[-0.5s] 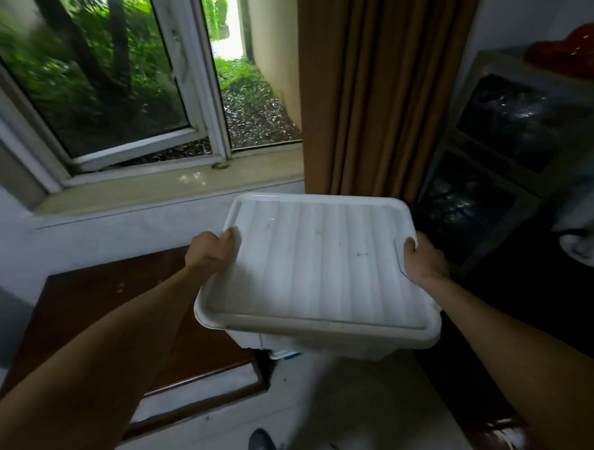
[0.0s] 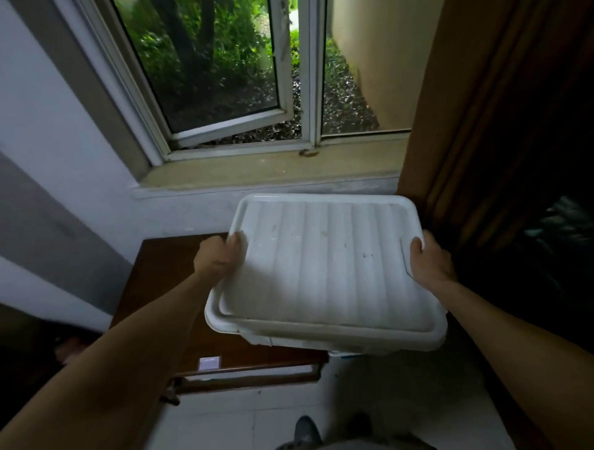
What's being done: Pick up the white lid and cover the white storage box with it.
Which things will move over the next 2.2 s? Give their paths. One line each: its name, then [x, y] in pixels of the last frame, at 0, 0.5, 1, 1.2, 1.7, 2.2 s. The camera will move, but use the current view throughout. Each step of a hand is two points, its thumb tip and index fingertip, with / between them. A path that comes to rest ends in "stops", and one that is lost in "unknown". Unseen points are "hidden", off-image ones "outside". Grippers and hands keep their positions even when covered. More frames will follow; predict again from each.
white plastic storage box with ribbed lid: [326, 266] [274, 257] [234, 249] [231, 251] stops
left hand: [238, 234]/[227, 257] [190, 242]/[183, 268] [161, 233]/[151, 256] [161, 236]/[153, 260] [161, 237]/[152, 257] [161, 236]/[152, 250]
right hand: [415, 238]/[416, 236] [348, 221]/[350, 222] [303, 220]/[307, 220] [296, 221]/[301, 217] [288, 221]/[294, 216] [289, 223]/[297, 222]

